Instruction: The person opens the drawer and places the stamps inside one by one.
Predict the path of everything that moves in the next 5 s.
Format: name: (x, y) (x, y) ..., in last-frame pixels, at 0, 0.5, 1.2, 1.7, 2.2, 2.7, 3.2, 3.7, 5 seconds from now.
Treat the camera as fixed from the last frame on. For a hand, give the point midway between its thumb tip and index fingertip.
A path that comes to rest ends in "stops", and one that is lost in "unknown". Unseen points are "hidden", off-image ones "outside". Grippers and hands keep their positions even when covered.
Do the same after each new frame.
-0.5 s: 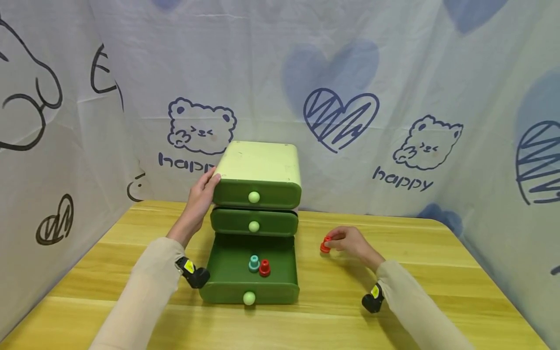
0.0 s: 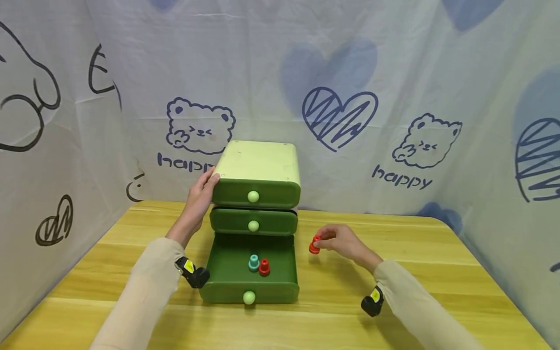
red stamp: (315, 245) (302, 248) (283, 252) (275, 258) (268, 259) (267, 259) (268, 260) (269, 261) (267, 255)
right hand: (311, 238) (298, 242) (280, 244) (272, 251) (267, 254) (266, 253) (266, 254) (268, 252) (271, 278)

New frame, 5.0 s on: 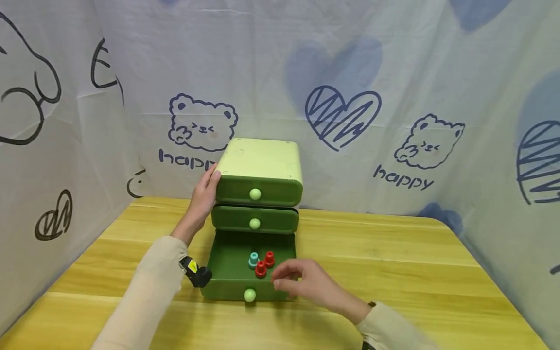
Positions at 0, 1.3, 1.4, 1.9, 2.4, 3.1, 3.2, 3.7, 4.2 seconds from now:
green drawer with round knob: (251, 274) (253, 272) (253, 270) (251, 259) (252, 248) (254, 241) stops
right hand: (272, 276) (248, 295) (248, 292) (245, 275) (249, 259) (251, 248) (251, 247) (253, 243) (256, 245)

